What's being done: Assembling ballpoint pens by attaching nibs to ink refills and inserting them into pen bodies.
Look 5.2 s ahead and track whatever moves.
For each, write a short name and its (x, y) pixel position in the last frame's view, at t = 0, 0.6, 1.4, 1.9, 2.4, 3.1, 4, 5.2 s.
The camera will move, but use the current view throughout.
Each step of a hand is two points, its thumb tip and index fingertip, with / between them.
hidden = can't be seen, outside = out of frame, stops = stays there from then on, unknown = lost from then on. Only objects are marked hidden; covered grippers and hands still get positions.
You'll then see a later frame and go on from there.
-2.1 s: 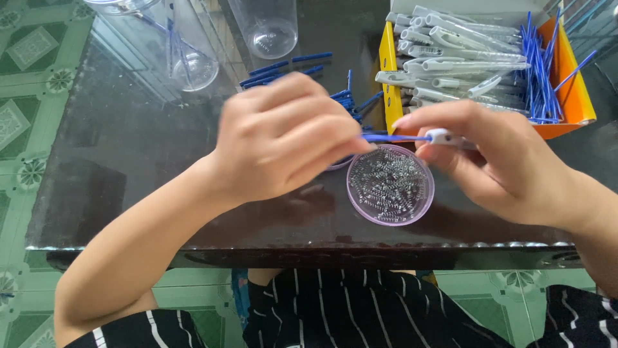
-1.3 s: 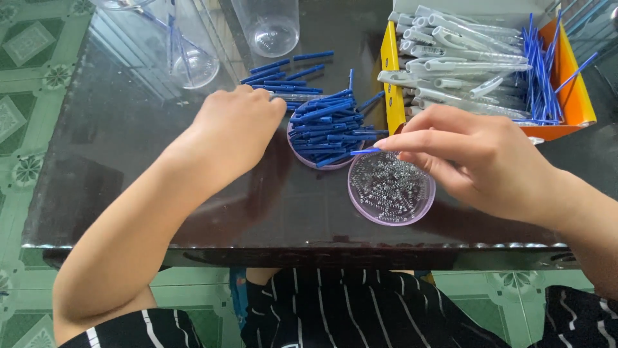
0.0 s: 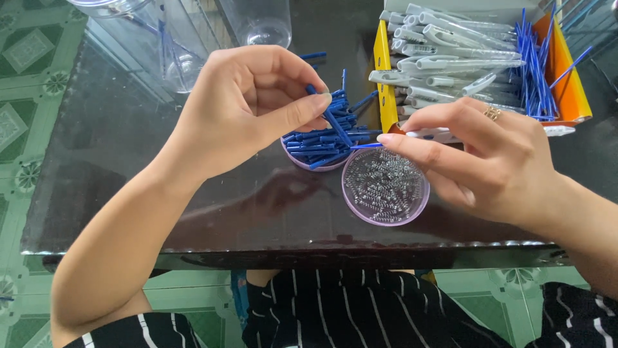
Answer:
translucent white pen barrel: (454, 135) (463, 126) (433, 173) hidden hidden hidden hidden hidden
thin blue ink refill: (370, 146) (410, 119) hidden hidden hidden hidden hidden hidden
blue pen plunger: (330, 117) (366, 119) (366, 175) hidden hidden hidden hidden hidden
translucent white pen barrel: (271, 98) (271, 98) (271, 98) (271, 98) (271, 98) (261, 59) (402, 188) (411, 161)
left hand: (325, 106)/(321, 97) (342, 135)/(340, 126) (372, 187)/(361, 178) unknown
right hand: (414, 144)/(388, 141) (418, 123)/(415, 107) (385, 189)/(385, 164) (417, 153)/(458, 75) (408, 158)/(447, 93) (397, 132)/(402, 105) (394, 208)/(402, 195) (390, 177)/(390, 181)

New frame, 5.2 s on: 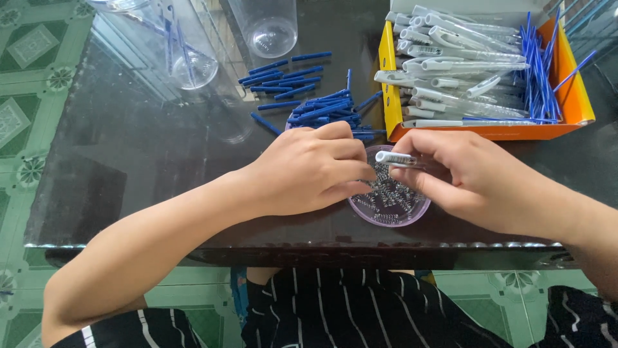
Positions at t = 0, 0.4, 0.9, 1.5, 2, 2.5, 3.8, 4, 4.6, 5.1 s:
translucent white pen barrel: (420, 162) (426, 148) (416, 145) (402, 156) (532, 36) (557, 20) hidden hidden (446, 126) (453, 128)
thin blue ink refill: hidden hidden hidden hidden hidden hidden (384, 96) (386, 93) (391, 127) (394, 131)
left hand: (369, 188)/(367, 179) (372, 162)/(361, 164) (360, 166)/(351, 166) (361, 165)/(350, 168) (370, 166)/(364, 160) (365, 167)/(359, 164) (323, 86)/(312, 98) (323, 84)/(309, 96) (326, 116)/(311, 110) (254, 129)/(272, 122)
right hand: (397, 179)/(396, 182) (409, 160)/(390, 148) (402, 156)/(376, 136) (398, 164)/(376, 148) (512, 56)/(501, 89) (513, 39)/(527, 40) (444, 91)/(415, 101) (441, 97)/(411, 112) (421, 131)/(404, 128) (423, 134)/(408, 133)

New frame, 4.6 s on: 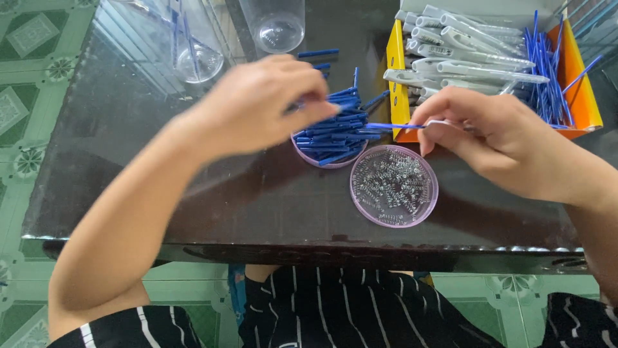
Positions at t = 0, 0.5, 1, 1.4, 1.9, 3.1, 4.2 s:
translucent white pen barrel: (459, 127) (464, 129) (464, 128) (459, 124) (469, 120) (460, 158) (440, 176)
thin blue ink refill: (401, 127) (403, 131) (401, 129) (396, 122) (404, 110) hidden hidden
blue pen plunger: (276, 116) (276, 116) (272, 98) (327, 71) (347, 105) (361, 167) (383, 174)
left hand: (335, 113)/(319, 106) (261, 124)/(278, 118) (265, 108)/(268, 110) (320, 77)/(333, 39) (327, 108)/(368, 71) (378, 201)/(405, 123) (382, 194)/(360, 177)
right hand: (431, 131)/(414, 127) (434, 134)/(418, 132) (433, 133)/(418, 129) (429, 126)/(420, 118) (434, 116)/(428, 106) (400, 172)/(397, 161) (387, 193)/(394, 164)

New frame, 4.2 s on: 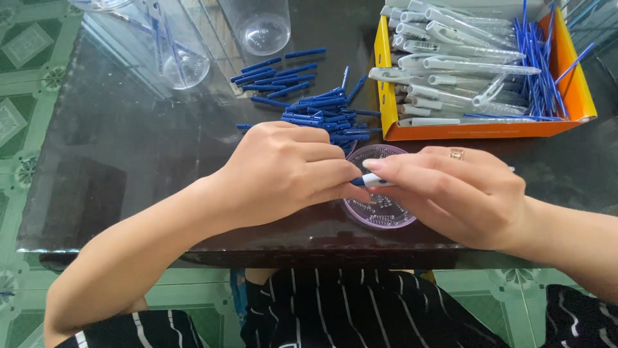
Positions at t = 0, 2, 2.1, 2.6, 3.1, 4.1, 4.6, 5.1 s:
translucent white pen barrel: (491, 90) (478, 103) (448, 140) (453, 157) (450, 157) (553, 48) (582, 18) (537, 58)
round purple dish of springs: (383, 187) (383, 187) (383, 187) (378, 192) (373, 194) stops
left hand: (368, 196)/(346, 180) (250, 27)/outside (336, 113)/(338, 118) (352, 190)/(341, 184) (357, 187)/(340, 180) (352, 158)/(351, 139) (360, 159)/(351, 155) (362, 159)/(351, 154)
right hand: (373, 195)/(377, 166) (445, 116)/(450, 100) (439, 148)/(426, 139) (399, 186)/(386, 175) (394, 185)/(387, 172) (466, 120)/(439, 103) (529, 51)/(541, 44) outside/(535, 20)

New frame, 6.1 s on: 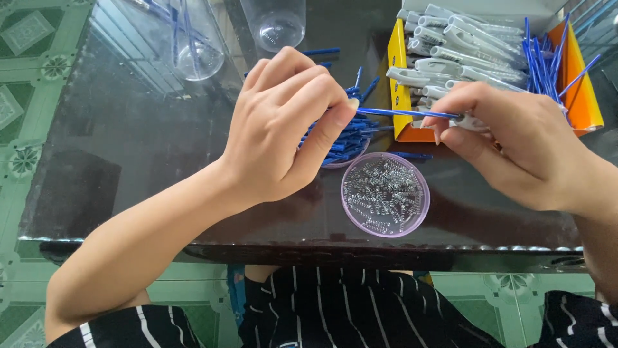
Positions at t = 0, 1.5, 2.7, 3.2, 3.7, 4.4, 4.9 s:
translucent white pen barrel: (478, 124) (506, 160) (501, 127) (500, 139) (498, 137) (484, 144) (487, 150)
thin blue ink refill: (406, 113) hidden (445, 105) (436, 119) (435, 116) (439, 133) hidden
blue pen plunger: (409, 156) (409, 153) (373, 92) (379, 101) (381, 103) (382, 115) (398, 140)
left hand: (347, 106)/(329, 118) (368, 138)/(354, 137) (351, 96)/(364, 84) (357, 107)/(369, 93) (362, 113)/(376, 97) (361, 115)/(375, 105) (375, 144)/(391, 133)
right hand: (452, 131)/(438, 114) (438, 165)/(425, 152) (453, 130)/(465, 110) (446, 136)/(459, 127) (447, 136)/(455, 122) (453, 153)/(445, 135) (446, 157)/(426, 131)

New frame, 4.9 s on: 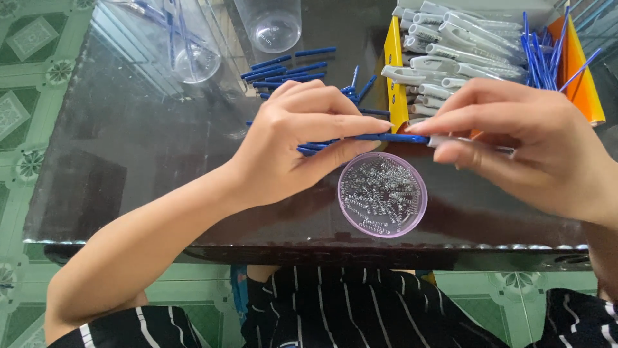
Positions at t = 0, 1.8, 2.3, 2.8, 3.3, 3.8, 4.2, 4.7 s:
translucent white pen barrel: (483, 74) (483, 74) (497, 62) (449, 175) (441, 173) (444, 166) (423, 177) (429, 136)
right hand: (442, 155)/(421, 128) (481, 92)/(480, 59) (483, 73)/(474, 53) (385, 211)/(396, 190) (390, 204)/(384, 177) (403, 191)/(391, 173) (400, 193)/(390, 171) (422, 149)/(406, 138)

